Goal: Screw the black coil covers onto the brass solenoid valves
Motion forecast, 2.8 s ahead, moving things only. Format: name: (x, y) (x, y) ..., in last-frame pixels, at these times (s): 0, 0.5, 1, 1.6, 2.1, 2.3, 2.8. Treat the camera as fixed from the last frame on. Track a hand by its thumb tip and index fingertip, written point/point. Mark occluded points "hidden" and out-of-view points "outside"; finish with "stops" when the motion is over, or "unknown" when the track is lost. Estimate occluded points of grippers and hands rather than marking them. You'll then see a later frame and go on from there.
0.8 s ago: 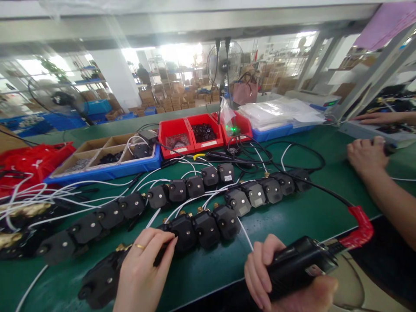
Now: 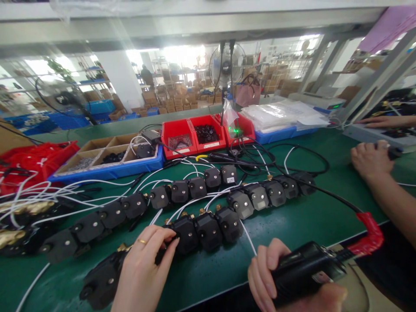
black electric screwdriver: (302, 272) (300, 270) (295, 268) stops
left hand: (177, 238)/(176, 239) (174, 239)/(176, 242) (175, 240)/(177, 241) (175, 242)/(178, 240) (159, 248)/(158, 238) (159, 252)/(161, 242) (172, 246)/(178, 243)
right hand: (337, 283)/(276, 271) (336, 284)/(273, 269) (331, 282)/(270, 267) (324, 278)/(269, 268) (328, 281)/(270, 269) (327, 281)/(270, 269) (331, 284)/(270, 268)

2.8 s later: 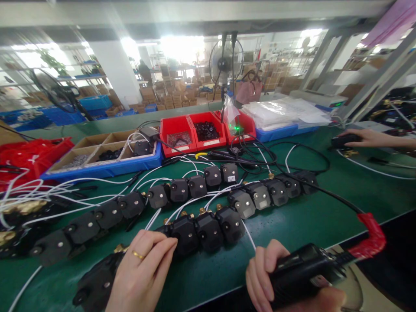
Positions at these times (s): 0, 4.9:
black electric screwdriver: (300, 274) (374, 265)
left hand: (171, 249)/(177, 245) (179, 116)/(177, 127)
right hand: (341, 291)/(275, 273) (360, 185)/(380, 184)

